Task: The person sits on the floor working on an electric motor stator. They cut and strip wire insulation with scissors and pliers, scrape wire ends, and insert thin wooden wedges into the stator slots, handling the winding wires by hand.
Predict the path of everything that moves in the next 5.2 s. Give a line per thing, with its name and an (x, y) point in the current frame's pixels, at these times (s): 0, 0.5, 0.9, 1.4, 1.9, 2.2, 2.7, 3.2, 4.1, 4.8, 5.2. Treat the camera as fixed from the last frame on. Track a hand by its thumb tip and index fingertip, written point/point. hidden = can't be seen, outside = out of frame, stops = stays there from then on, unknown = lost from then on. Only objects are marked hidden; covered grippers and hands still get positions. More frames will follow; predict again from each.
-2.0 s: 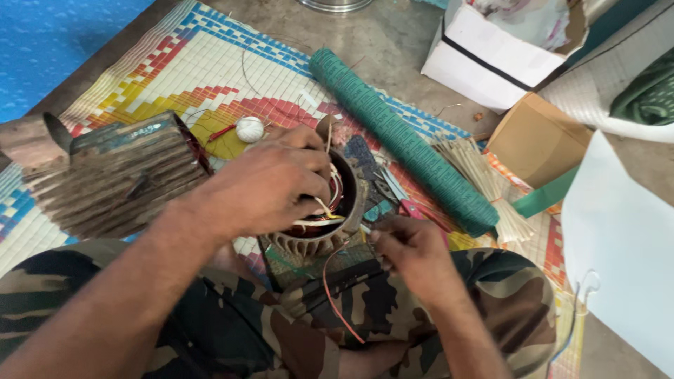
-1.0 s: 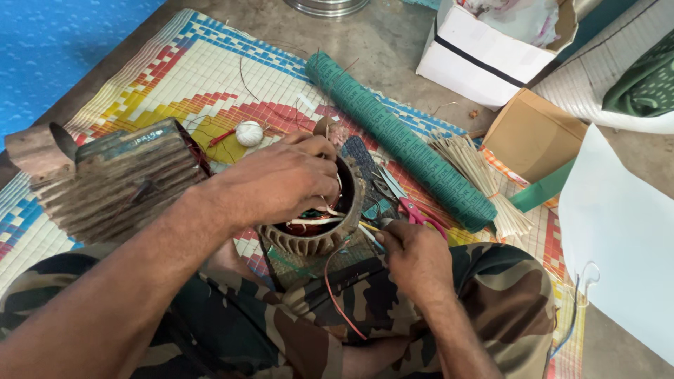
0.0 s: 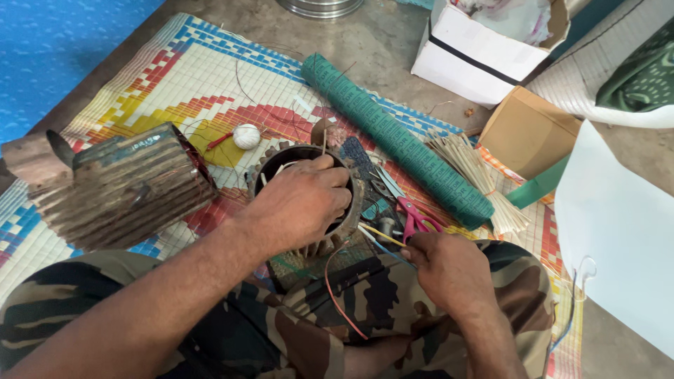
red insulated wire: (333, 296) (333, 296) (333, 296) (333, 296) (333, 296) (333, 296) (333, 296) (333, 296) (333, 296) (335, 293) (354, 288)
yellow lead wire: (385, 237) (388, 237) (391, 241) (410, 235) stops
left hand: (330, 215)/(333, 208) (334, 216)/(338, 208) (317, 204)/(346, 180) (329, 188)/(332, 183) (330, 187)/(348, 167) (332, 175)/(332, 169) (338, 178)/(337, 167) (330, 176)/(335, 172) (324, 186)/(336, 178) (321, 179)/(309, 169) (310, 255)/(300, 256)
right hand: (404, 251)/(413, 251) (411, 251)/(414, 244) (416, 255)/(419, 251) (401, 221)/(406, 214) (339, 197)/(349, 177) (350, 184)/(355, 169) (348, 185)/(354, 174) (345, 196)/(344, 183) (396, 189)/(389, 177) (353, 292)/(355, 279) (346, 262)/(339, 254)

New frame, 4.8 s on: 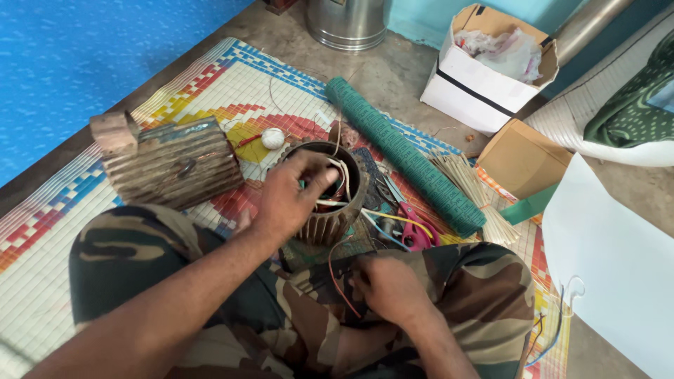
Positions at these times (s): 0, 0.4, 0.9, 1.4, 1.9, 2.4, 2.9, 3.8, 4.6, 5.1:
red insulated wire: (335, 280) (353, 264) (395, 228) (533, 304) (405, 273) (360, 308) (371, 270) (390, 259) (379, 280) (368, 273)
left hand: (334, 174)/(324, 167) (315, 247)/(307, 250) (342, 237)/(327, 246) (375, 238)/(358, 244) (374, 329)/(351, 337) (337, 293)/(340, 272) (363, 296)/(357, 286) (376, 278)/(372, 275) (366, 286)/(358, 284) (358, 294)/(350, 287)
right hand: (352, 287)/(355, 276) (348, 261)/(342, 254) (426, 218)/(409, 202) (626, 254)/(582, 227) (496, 269)/(470, 248) (388, 322)/(370, 308) (391, 304)/(377, 287) (406, 267)/(401, 306) (391, 305)/(383, 306) (383, 291)/(378, 291)

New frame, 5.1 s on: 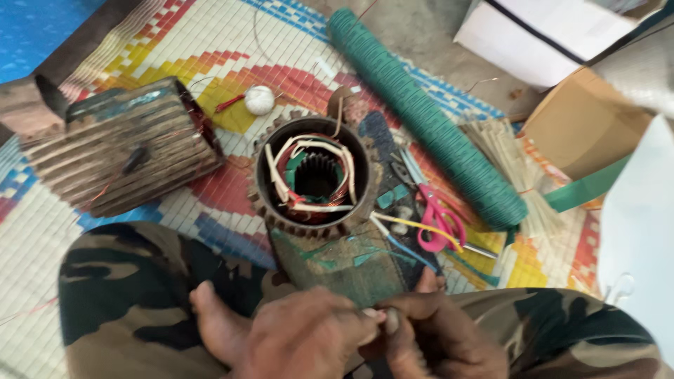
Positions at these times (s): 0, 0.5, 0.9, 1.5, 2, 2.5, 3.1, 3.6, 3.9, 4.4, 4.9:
red insulated wire: (377, 314) (357, 283) (357, 285) outside outside (342, 298) (347, 272) (352, 255) (358, 258) (366, 266) (383, 302)
red-handled pliers: (404, 177) (404, 177) (415, 178) (463, 192) (515, 376) outside (361, 357) (468, 310) (437, 305) (410, 320) (400, 330)
pink-handled scissors: (431, 203) (431, 203) (483, 219) (471, 212) (459, 205) stops
left hand: (364, 321)/(354, 312) (345, 289)/(345, 284) (340, 282)/(345, 286) (317, 269)/(316, 271) (340, 262)/(340, 260) (325, 306)/(334, 299) (338, 283)/(350, 273) (342, 264)/(349, 263) (338, 262)/(360, 285) (355, 276)/(370, 285) (366, 304)/(375, 316)
right hand: (394, 311)/(388, 308) (423, 194)/(441, 186) (425, 191)/(434, 183) (445, 190)/(451, 183) (467, 259)/(448, 225) outside/(397, 329) (404, 327)/(424, 276) (504, 339)/(477, 294) (466, 330)/(425, 301) (418, 339)/(421, 286) (446, 336)/(435, 295)

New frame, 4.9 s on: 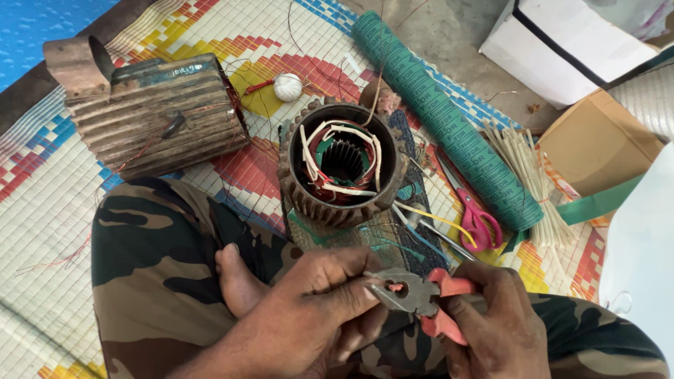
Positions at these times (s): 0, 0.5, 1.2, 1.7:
red insulated wire: (395, 286) (365, 272) (374, 278) (373, 286)
red-handled pliers: (427, 298) (403, 297) (413, 302) (417, 305)
left hand: (380, 287)/(385, 300) (381, 287)/(379, 264) (416, 310)/(371, 289) (419, 322)/(365, 297)
right hand: (446, 332)/(439, 291) (391, 354)/(384, 305) (395, 358)/(397, 308) (399, 367)/(396, 326)

